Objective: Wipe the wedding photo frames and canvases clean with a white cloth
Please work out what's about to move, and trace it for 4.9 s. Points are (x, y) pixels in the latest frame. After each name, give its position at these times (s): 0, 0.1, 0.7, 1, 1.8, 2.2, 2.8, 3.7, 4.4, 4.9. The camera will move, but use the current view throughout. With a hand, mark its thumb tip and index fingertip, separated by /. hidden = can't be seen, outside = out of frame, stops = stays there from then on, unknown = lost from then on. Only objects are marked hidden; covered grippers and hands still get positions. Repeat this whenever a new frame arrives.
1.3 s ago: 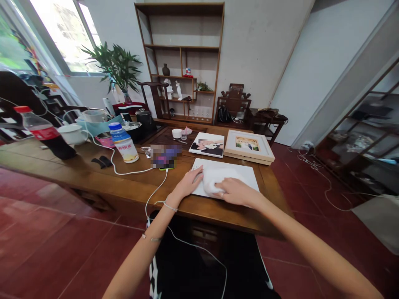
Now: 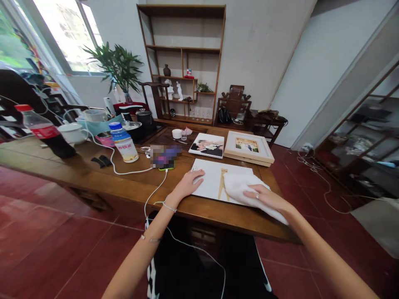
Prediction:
white cloth: (248, 189) (251, 194) (245, 175) (253, 198) (231, 190) (231, 172) (222, 184) (220, 182) (220, 167) (204, 164)
right hand: (244, 192)/(244, 194) (247, 197)/(247, 200) (238, 174)/(236, 173) (249, 202)/(250, 206) (223, 198)/(225, 206) (220, 170)/(220, 165) (215, 188)/(216, 191) (219, 189)/(222, 195) (209, 166)/(209, 162) (194, 164)/(194, 160)

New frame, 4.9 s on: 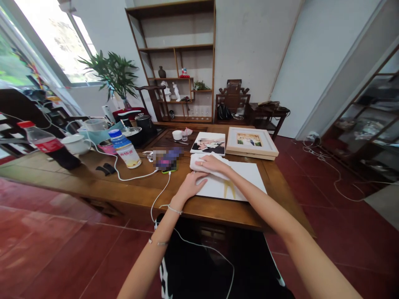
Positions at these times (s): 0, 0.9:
white cloth: (207, 163) (257, 193)
right hand: (197, 164)/(196, 160) (252, 195)/(256, 206)

